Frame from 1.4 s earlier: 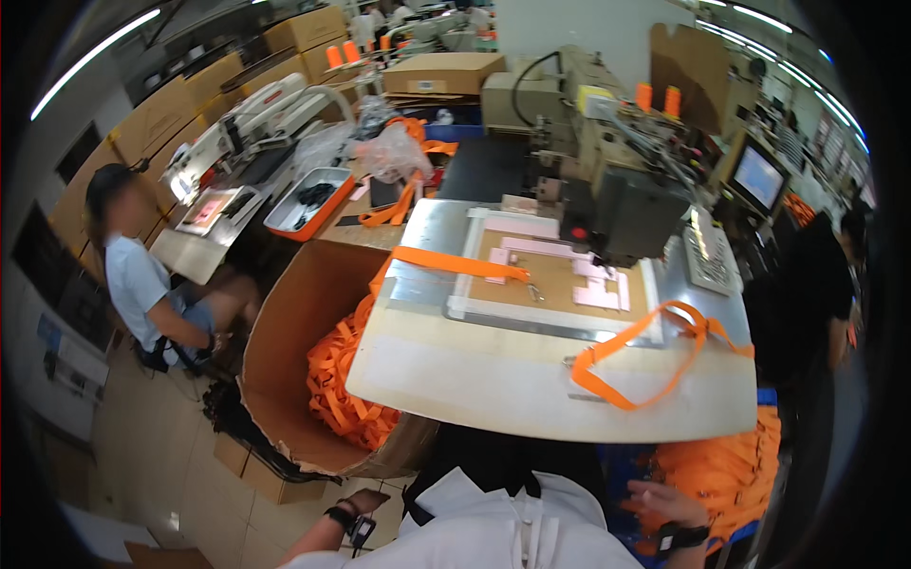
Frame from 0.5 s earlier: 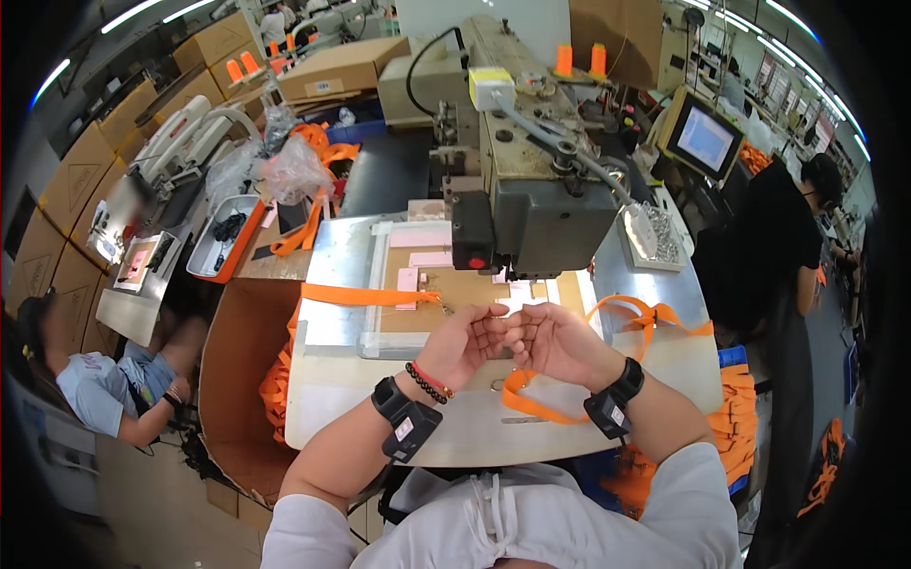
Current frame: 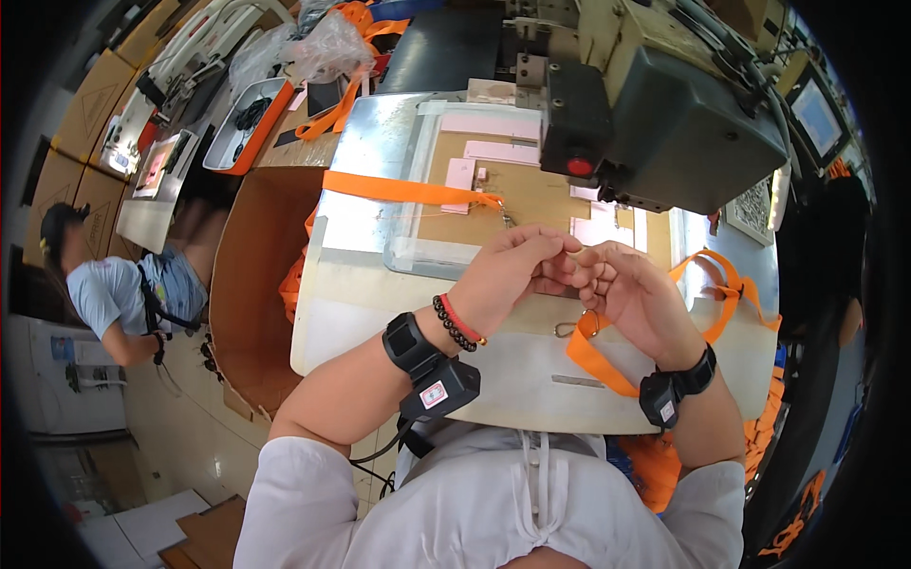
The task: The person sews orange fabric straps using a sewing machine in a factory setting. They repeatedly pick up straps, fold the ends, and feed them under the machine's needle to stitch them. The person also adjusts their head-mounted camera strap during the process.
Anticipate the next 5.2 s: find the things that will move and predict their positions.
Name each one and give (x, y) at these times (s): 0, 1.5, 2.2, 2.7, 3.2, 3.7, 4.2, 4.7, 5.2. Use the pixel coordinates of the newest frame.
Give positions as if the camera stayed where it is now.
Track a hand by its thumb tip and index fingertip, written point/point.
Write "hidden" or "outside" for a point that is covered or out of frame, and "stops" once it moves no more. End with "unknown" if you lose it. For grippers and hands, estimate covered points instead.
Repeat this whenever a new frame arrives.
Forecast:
left hand: (554, 240)/(574, 247) (595, 259)/(599, 260) unknown
right hand: (612, 250)/(577, 260) (598, 292)/(584, 287) (595, 283)/(581, 273) (597, 284)/(578, 275) (589, 288)/(573, 282) (608, 256)/(592, 251) (592, 284)/(575, 274) (601, 297)/(584, 285) (600, 296)/(580, 285)

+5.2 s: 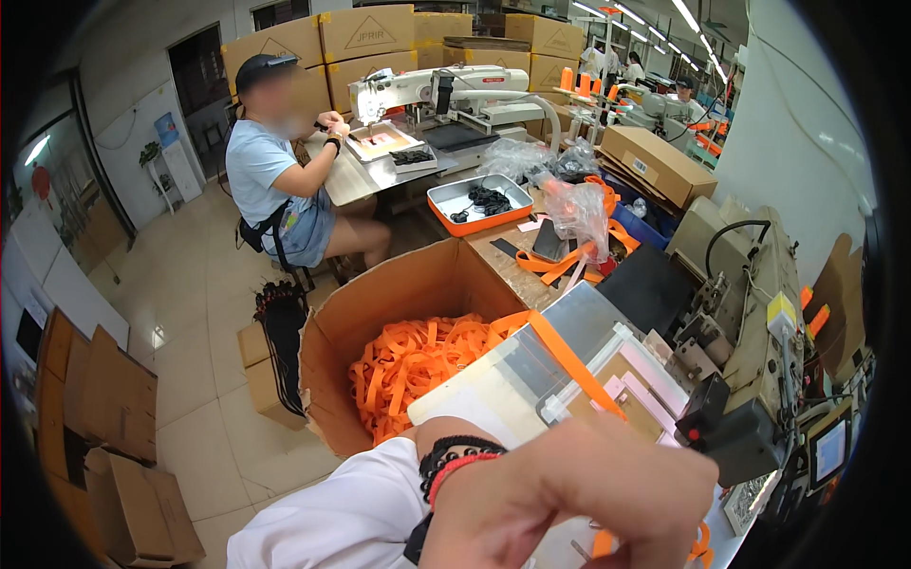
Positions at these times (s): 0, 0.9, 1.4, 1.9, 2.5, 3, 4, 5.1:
orange strap with black slider and metal clip: (702, 545) (702, 545) (702, 545) (702, 545) (702, 545) (702, 545) (656, 564) (644, 513)
left hand: outside outside outside outside outside outside (589, 520)/(615, 524) (620, 456)/(632, 457)
right hand: (632, 509)/(623, 497) (611, 507)/(601, 494) (615, 508)/(609, 497) (631, 504)/(621, 493) (632, 506)/(625, 493) (633, 510)/(623, 498) (679, 535)/(676, 526) (641, 530)/(650, 501)

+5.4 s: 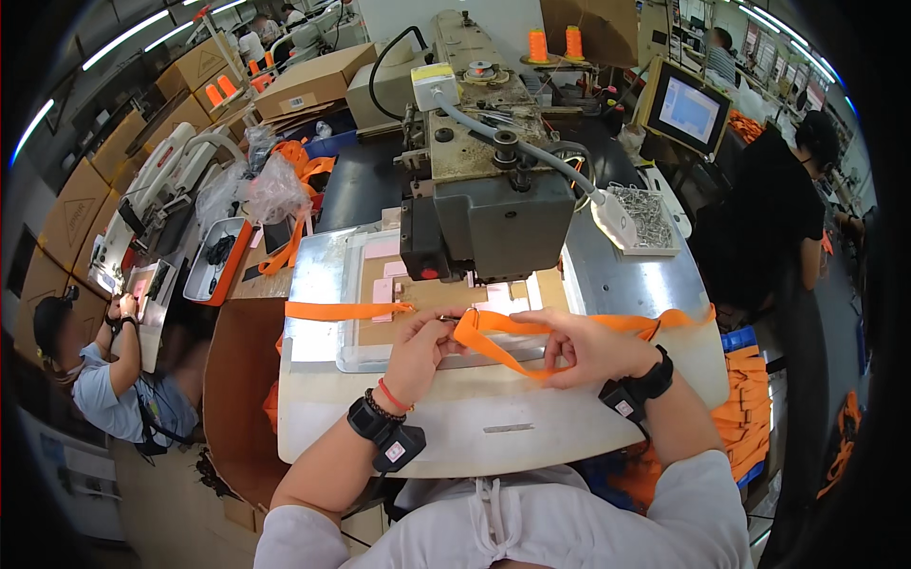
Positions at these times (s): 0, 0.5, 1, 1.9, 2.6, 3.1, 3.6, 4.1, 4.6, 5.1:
orange strap with black slider and metal clip: (530, 327) (542, 336) (530, 346) (513, 344) (514, 353) (517, 329) (517, 327) (511, 348) (519, 352) (534, 322)
left hand: (444, 323)/(464, 310) (429, 314)/(439, 307) (290, 349)/(300, 346) (278, 355)/(282, 347) (291, 357)/(285, 340) (481, 324)/(476, 312) (490, 344)/(490, 337) (499, 344)/(471, 340) (503, 350)/(475, 350) (432, 527)/(433, 523)
right hand: (550, 385)/(517, 321) (541, 350)/(522, 309) (541, 349)/(530, 304) (540, 341)/(538, 332) (535, 346)/(531, 338) (533, 333)/(526, 329) (539, 329)/(532, 319) (521, 355)/(508, 314) (514, 363)/(529, 362) (610, 428)/(612, 424)

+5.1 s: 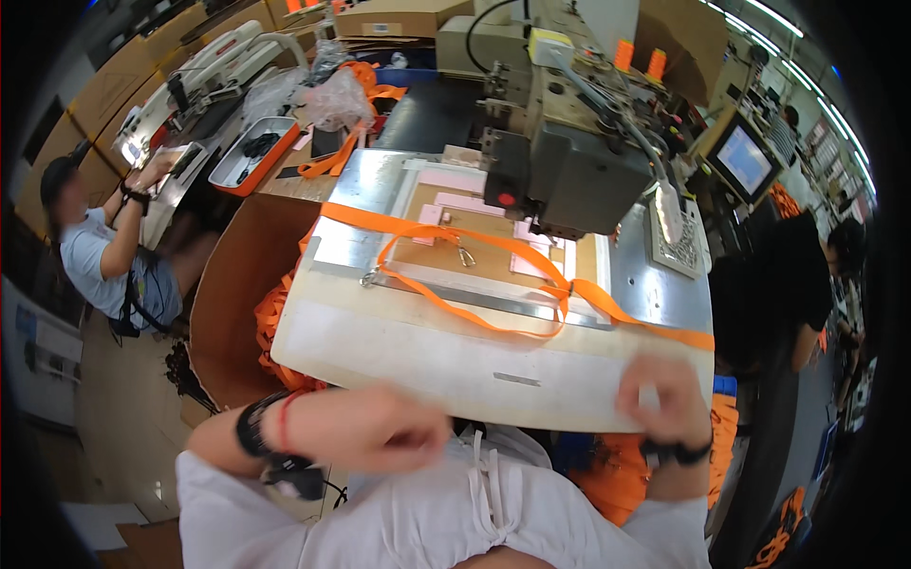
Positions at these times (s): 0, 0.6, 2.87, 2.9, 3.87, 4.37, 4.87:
left hand: (428, 459)/(428, 456) (360, 504)/(365, 491) (418, 440)/(427, 439) (418, 438)/(427, 438) (626, 513)/(679, 478) (570, 479)/(576, 483) (646, 517)/(656, 525)
right hand: (617, 405)/(620, 401) (554, 467)/(553, 464) outside outside (836, 329)/(823, 333) (823, 465)/(809, 471) (602, 524)/(603, 483)

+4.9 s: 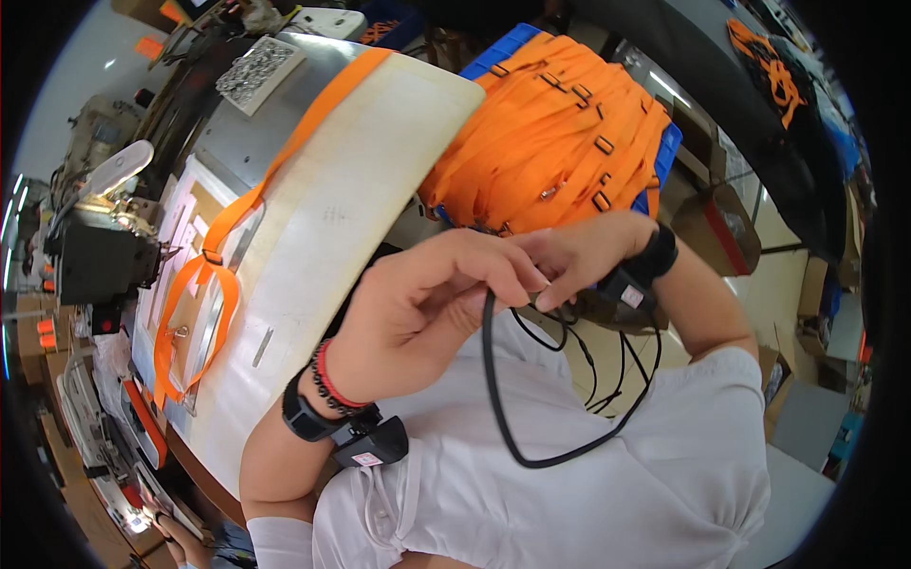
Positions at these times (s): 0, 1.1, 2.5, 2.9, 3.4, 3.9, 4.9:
left hand: (491, 302)/(510, 301) (504, 360)/(505, 358) (517, 341)/(510, 339) (536, 317)/(530, 318) (537, 345)/(535, 343) (537, 342)/(528, 339) (357, 365)/(365, 360)
right hand: (538, 308)/(489, 271) (581, 361)/(594, 357) (583, 326)/(585, 323) (570, 352)/(577, 352) (583, 341)/(580, 339) (557, 348)/(554, 347) (505, 262)/(504, 260)

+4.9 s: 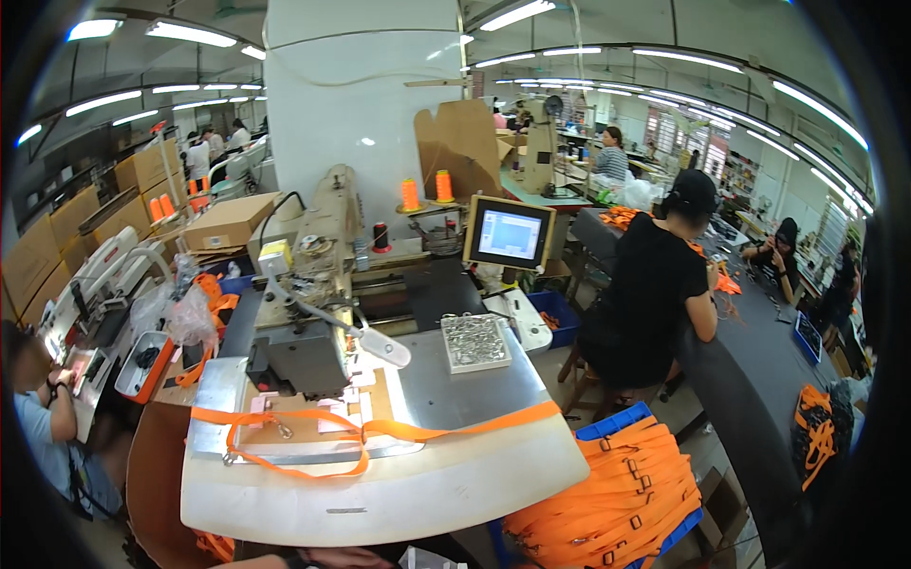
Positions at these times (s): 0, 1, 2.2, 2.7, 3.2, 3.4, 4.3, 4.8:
left hand: (367, 554)/(374, 556) outside outside outside outside outside outside/(358, 562) outside
right hand: (523, 565)/(522, 563) outside outside outside outside outside (392, 549)/(386, 537) (397, 554)/(392, 544)

